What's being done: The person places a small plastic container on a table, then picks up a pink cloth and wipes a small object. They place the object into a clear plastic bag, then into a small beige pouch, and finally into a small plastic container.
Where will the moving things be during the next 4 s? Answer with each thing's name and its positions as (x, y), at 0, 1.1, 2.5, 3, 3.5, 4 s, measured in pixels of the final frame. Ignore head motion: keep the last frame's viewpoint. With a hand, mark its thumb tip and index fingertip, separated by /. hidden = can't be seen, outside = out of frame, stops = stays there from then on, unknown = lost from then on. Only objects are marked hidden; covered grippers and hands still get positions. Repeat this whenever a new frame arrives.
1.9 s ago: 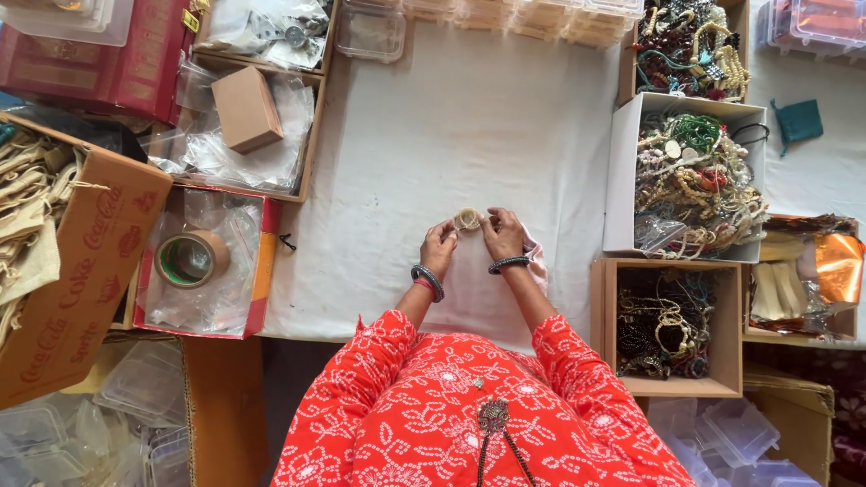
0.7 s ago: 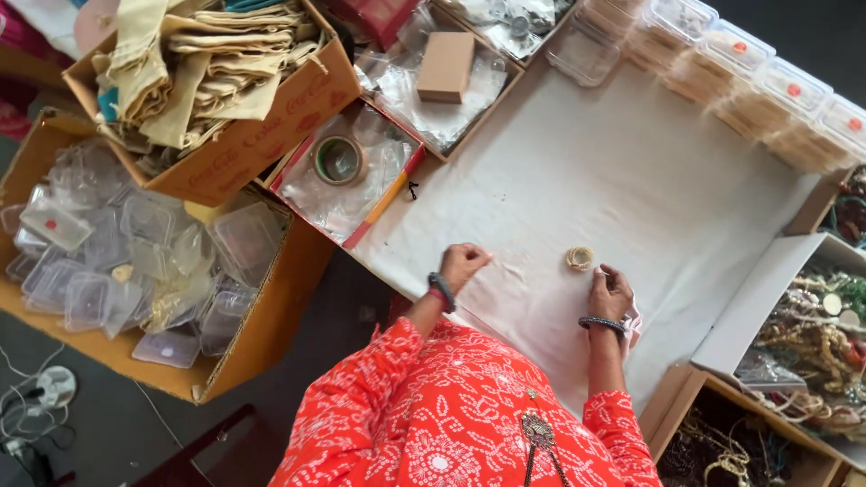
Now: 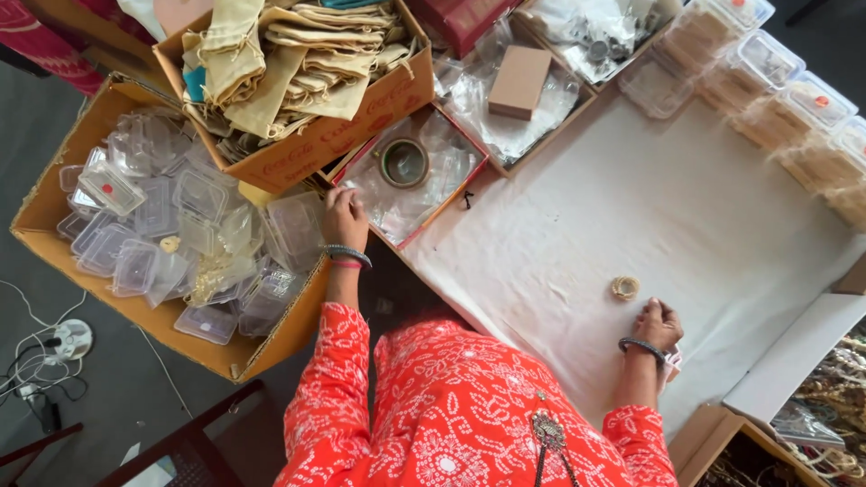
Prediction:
coiled cream bead strand: (624, 288) (632, 290) (641, 298) stops
small clear plastic bag: hidden (455, 230) (626, 321) (632, 322) (618, 309) (620, 307)
left hand: (356, 201)/(353, 190) (441, 219)/(446, 217) (624, 353)/(646, 304) (632, 352)/(649, 309) (618, 341)/(642, 291) (620, 313)/(619, 310)
right hand: (655, 299)/(653, 299) (626, 286)/(628, 283) (632, 320)/(627, 320) (642, 332)/(632, 324) (628, 317)/(635, 308) (621, 313)/(629, 306)

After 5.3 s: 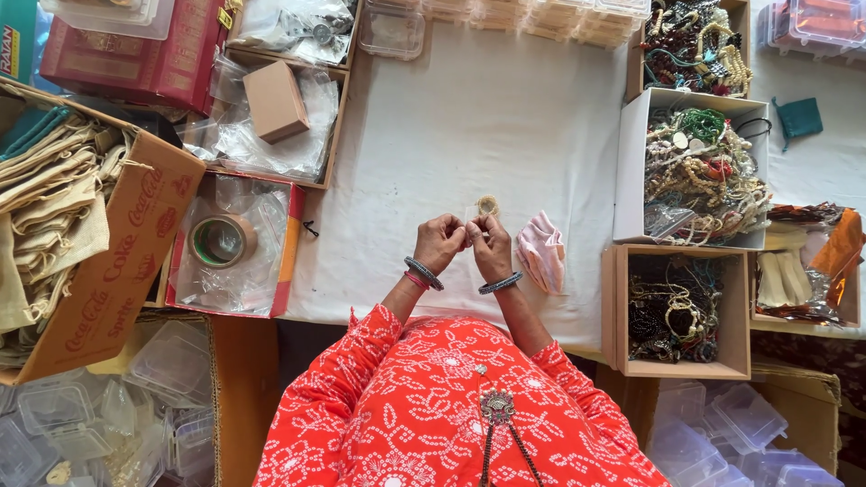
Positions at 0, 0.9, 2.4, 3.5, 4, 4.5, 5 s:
small clear plastic bag: (468, 226) (469, 217) (475, 219) (467, 222) (465, 227) (460, 224) (438, 220)
left hand: (464, 227)/(464, 234) (466, 215)/(468, 216) (484, 231)/(471, 190) (469, 233)/(465, 210) (463, 233)/(469, 208) (459, 231)/(464, 210) (458, 229)/(443, 204)
right hand: (469, 222)/(470, 226) (469, 223)/(469, 219) (485, 212)/(485, 211) (456, 243)/(461, 221) (456, 242)/(478, 241) (454, 241)/(457, 235) (491, 207)/(504, 207)

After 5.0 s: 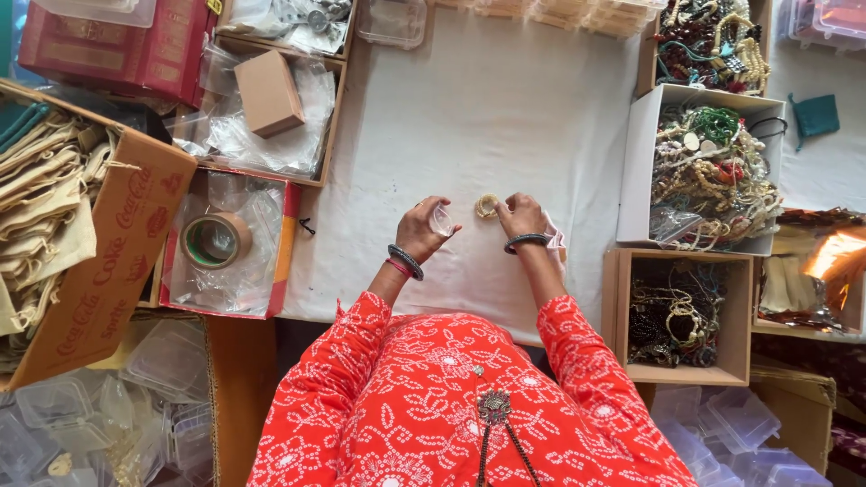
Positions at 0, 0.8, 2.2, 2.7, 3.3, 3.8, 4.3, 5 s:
coiled cream bead strand: (487, 206) (488, 212) (458, 226) (452, 229) stops
small clear plastic bag: (441, 219) (444, 221) (457, 230) stops
left hand: (462, 229)/(447, 203) (462, 231)/(447, 204) (474, 238)/(460, 213) (474, 241)/(461, 214) (474, 242)/(462, 211) (475, 238)/(462, 195) (476, 236)/(459, 180) (467, 230)/(458, 177)
right hand: (496, 204)/(509, 204) (499, 210)/(499, 202) (465, 221)/(468, 210) (463, 219)/(466, 207) (468, 230)/(467, 214) (467, 225)/(463, 211) (464, 224)/(464, 209) (459, 227)/(457, 211)

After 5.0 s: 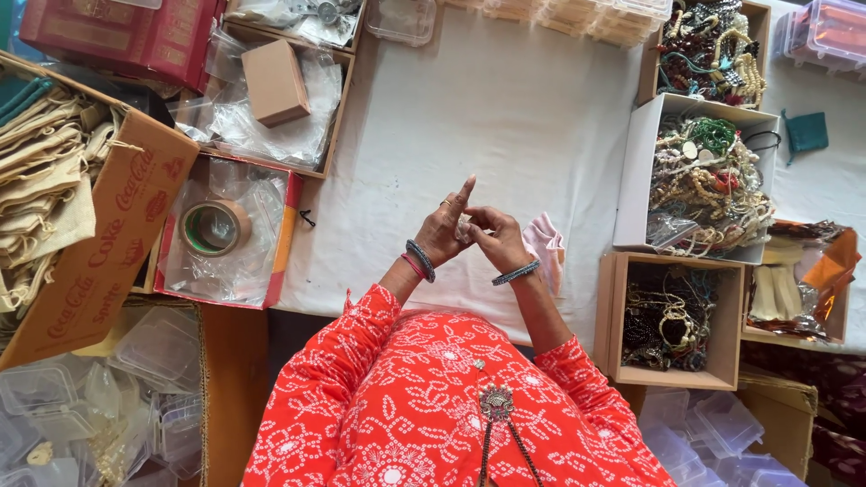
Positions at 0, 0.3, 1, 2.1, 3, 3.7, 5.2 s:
coiled cream bead strand: (463, 229) (461, 228) hidden (462, 219) (448, 219) (465, 238) (418, 206)
small clear plastic bag: (463, 230) (461, 228) (464, 221) (467, 220) (455, 220) (465, 235) (418, 204)
left hand: (474, 229)/(469, 175) (479, 248)/(468, 175) (461, 217)/(458, 225) (446, 209)/(451, 195) (458, 215)/(459, 209) (461, 217)/(464, 214) (402, 185)/(402, 186)
right hand: (467, 225)/(465, 210) (471, 223)/(472, 220) (470, 221)/(470, 214) (481, 217)/(481, 217) (469, 218)/(475, 218) (480, 222)/(480, 219) (478, 229)/(477, 232)

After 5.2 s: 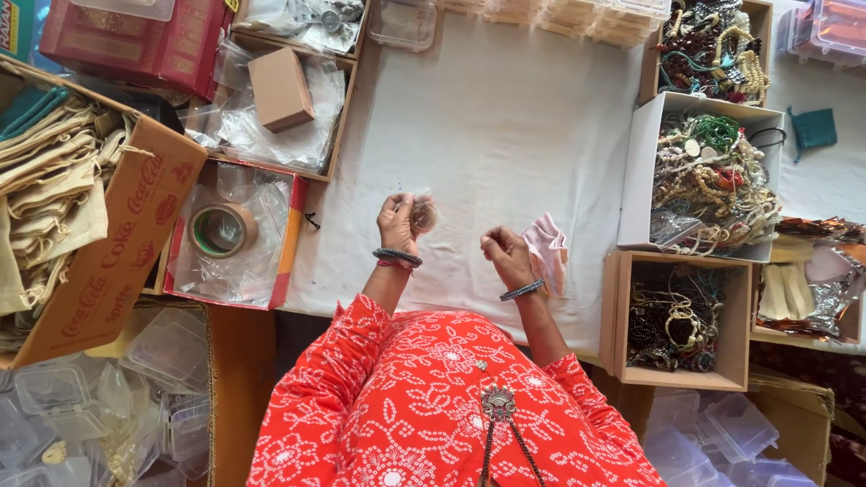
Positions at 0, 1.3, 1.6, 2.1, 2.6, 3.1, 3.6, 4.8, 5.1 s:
coiled cream bead strand: (422, 215) (509, 186) stops
small clear plastic bag: (422, 214) (508, 186) stops
small beige drawstring pouch: hidden hidden hidden hidden hidden hidden outside (48, 165) (367, 197)
left hand: (407, 195)/(407, 195) (367, 269)/(371, 266) (355, 282)/(359, 278) (344, 276)/(349, 271) (137, 290)/(139, 279) (24, 169)/(36, 155) outside outside/(19, 173) (346, 173)/(355, 182)
right hand: (483, 237)/(482, 240) (509, 189)/(517, 179) (475, 206)/(480, 174) (498, 209)/(504, 189) (517, 229)/(530, 213) (516, 228)/(529, 213) (518, 224)/(530, 210) (511, 226)/(522, 212) (473, 227)/(478, 213)

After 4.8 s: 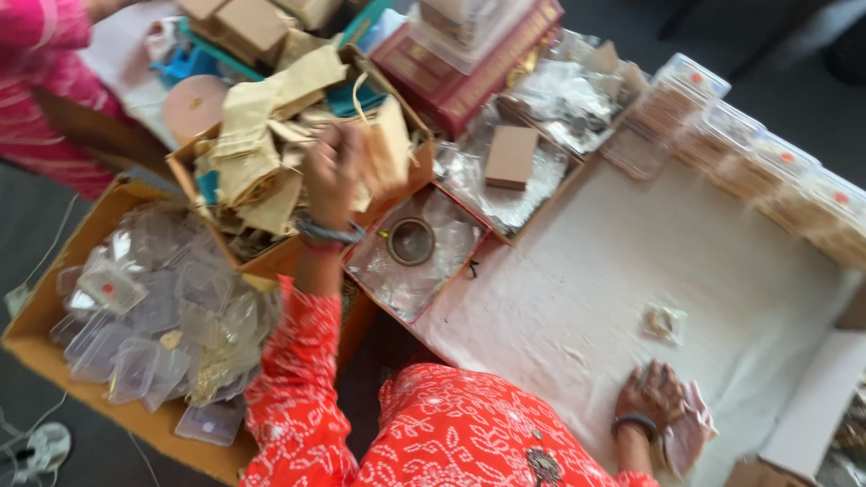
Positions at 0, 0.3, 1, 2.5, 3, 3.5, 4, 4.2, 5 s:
small beige drawstring pouch: (384, 146) (539, 273) (604, 348) (613, 369) (616, 373) (598, 365) (581, 367) (575, 370) (591, 365)
left hand: (356, 128)/(365, 143) (533, 246)/(535, 257) (597, 344)/(594, 343) (603, 392)/(614, 345) (616, 387)/(627, 352) (605, 401)/(622, 332) (572, 332)/(575, 342) (571, 327)/(577, 341) (585, 355)/(580, 353)
right hand: (638, 369)/(655, 363) (608, 349)/(619, 340) (608, 355)/(616, 347) (595, 388)/(611, 370) (629, 381)/(634, 373) (604, 374)/(607, 358) (593, 379)/(607, 361) (588, 379)/(594, 370) (608, 376)/(606, 363)

